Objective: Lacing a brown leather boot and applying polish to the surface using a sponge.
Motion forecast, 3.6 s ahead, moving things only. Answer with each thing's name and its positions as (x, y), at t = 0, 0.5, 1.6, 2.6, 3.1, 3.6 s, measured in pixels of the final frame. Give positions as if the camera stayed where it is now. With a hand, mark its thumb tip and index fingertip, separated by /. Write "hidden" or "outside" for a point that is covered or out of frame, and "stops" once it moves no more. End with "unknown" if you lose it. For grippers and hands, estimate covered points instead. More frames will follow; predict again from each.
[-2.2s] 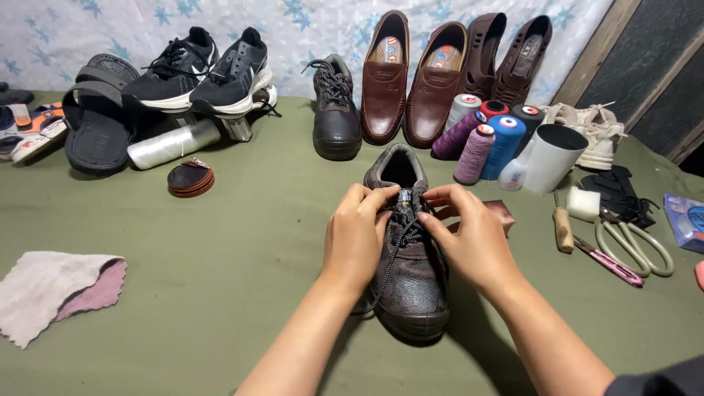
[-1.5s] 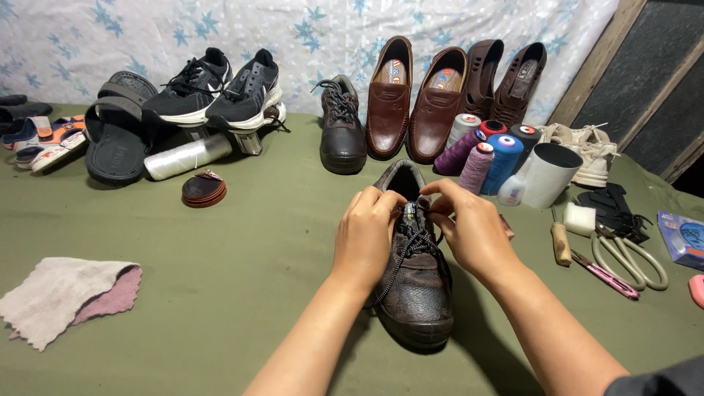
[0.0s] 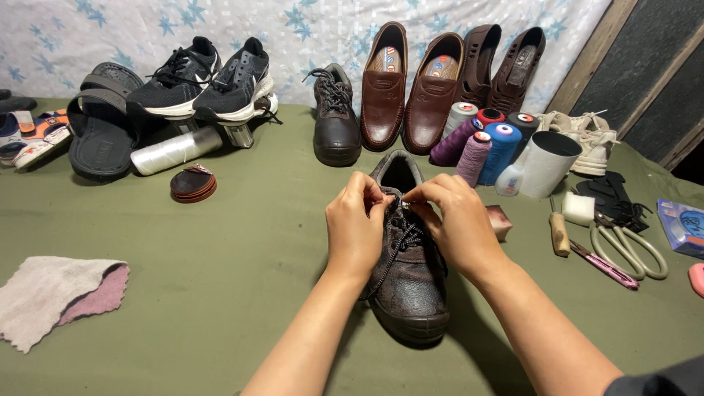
black and white speckled shoelace: (404, 229) (404, 227) (424, 212) (408, 222) stops
left hand: (391, 197)/(377, 200) (399, 204)/(387, 203) (421, 193)/(430, 169) (189, 262)/(196, 262) (385, 281)/(390, 283) (387, 282)/(391, 283)
right hand: (410, 208)/(407, 202) (404, 208)/(406, 201) (426, 184)/(428, 175) unknown

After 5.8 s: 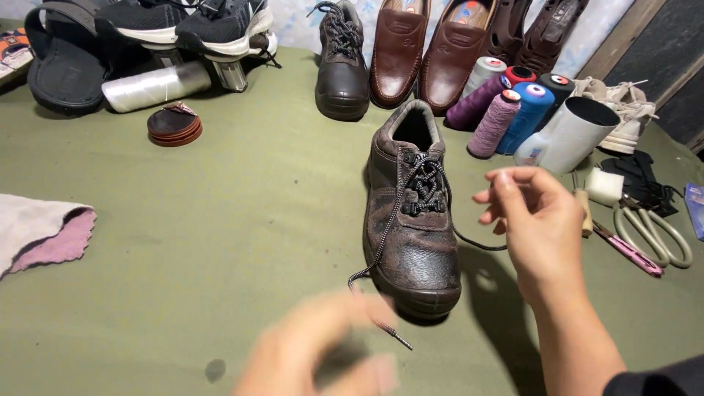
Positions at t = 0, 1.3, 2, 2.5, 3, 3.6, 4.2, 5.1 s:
black and white speckled shoelace: (420, 185) (444, 199) (437, 198) (447, 197) (446, 196) (435, 205) stops
left hand: (385, 323)/(381, 267) (397, 223)/(387, 224) (95, 211)/(106, 166) (53, 209)/(77, 169) (56, 208)/(89, 233) (477, 326)/(437, 241) (475, 325)/(441, 254) (473, 324)/(436, 253)
right hand: (498, 176)/(487, 182) (493, 222)/(488, 226) unknown

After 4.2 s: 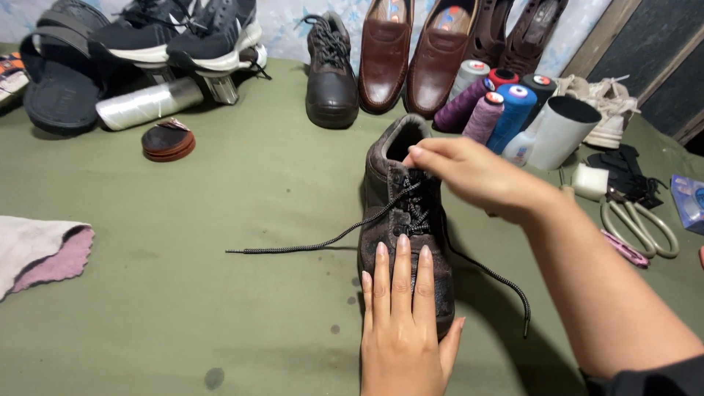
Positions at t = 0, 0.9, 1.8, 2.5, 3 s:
black and white speckled shoelace: (411, 204) (411, 204) (435, 205) (420, 201) (419, 204)
left hand: (464, 319)/(425, 251) (462, 318)/(420, 250) (423, 212)/(424, 175) (409, 214)/(399, 210) (397, 216)/(403, 214)
right hand: (409, 155)/(405, 176) (418, 168)/(405, 175) (426, 217)/(420, 185) (438, 211)/(431, 194) (440, 225)/(429, 209)

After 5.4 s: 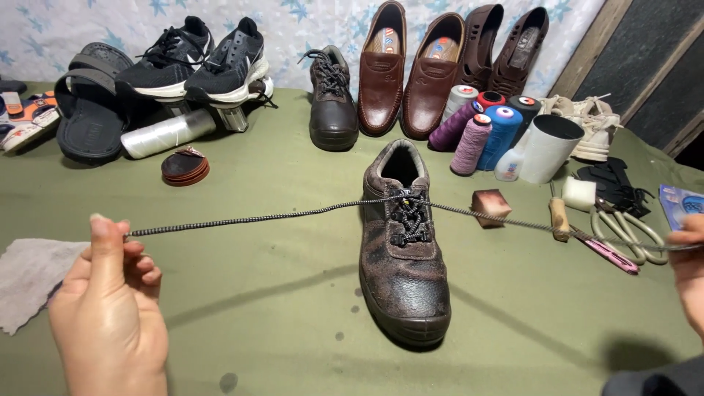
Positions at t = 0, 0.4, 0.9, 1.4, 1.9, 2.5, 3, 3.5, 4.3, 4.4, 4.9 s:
left hand: (103, 219)/(127, 232) (325, 204)/(332, 199) (404, 221)/(401, 201) (404, 213)/(394, 212) (402, 212)/(390, 218) (366, 229)/(373, 223) (251, 245)/(254, 238) (161, 264)/(150, 250) (401, 234)/(395, 211) (404, 225)/(393, 212) (407, 196)/(401, 190)

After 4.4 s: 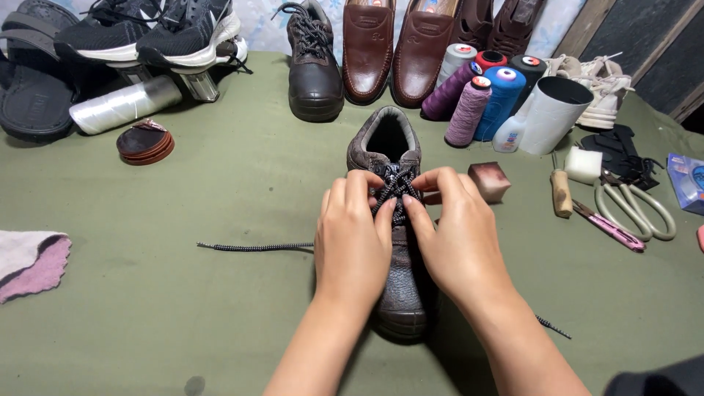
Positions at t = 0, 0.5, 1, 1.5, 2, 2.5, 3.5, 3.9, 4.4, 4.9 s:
black and white speckled shoelace: (397, 189) (399, 198) (391, 197) (390, 198) (395, 195) (399, 195) (398, 191) (403, 199) (415, 212) (438, 224)
left hand: (392, 205)/(379, 190) (396, 171)/(388, 165) (389, 186)/(383, 159) (383, 161)/(383, 174) (393, 158)/(391, 166) (394, 168)/(392, 170) (369, 176)/(365, 178) (393, 229)/(386, 227) (392, 216)/(413, 167) (427, 227)/(427, 226)
right hand: (409, 200)/(418, 187) (407, 180)/(403, 157) (399, 180)/(404, 164) (405, 173)/(407, 167) (401, 171)/(411, 170) (408, 172)/(416, 174) (404, 178)/(400, 177) (405, 184)/(413, 187) (404, 257)/(416, 264) (416, 299)/(441, 317)

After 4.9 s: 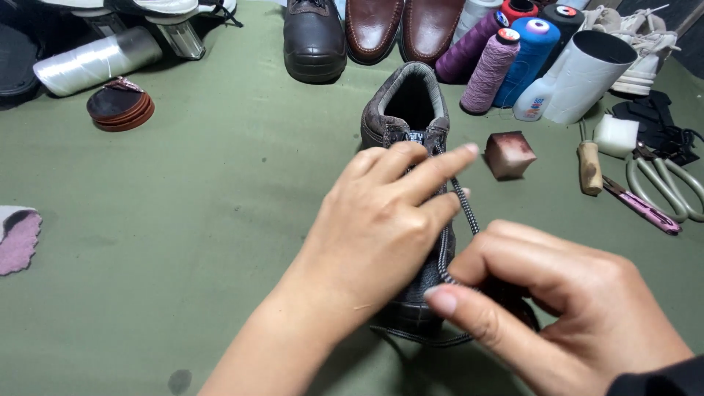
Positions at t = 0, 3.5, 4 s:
black and white speckled shoelace: (460, 204) (414, 161) (413, 175)
left hand: (448, 207)/(448, 205) (75, 211)/(74, 207) (393, 222)/(406, 207)
right hand: (435, 295)/(465, 316) (699, 200)/(695, 199) (422, 233)/(416, 214)

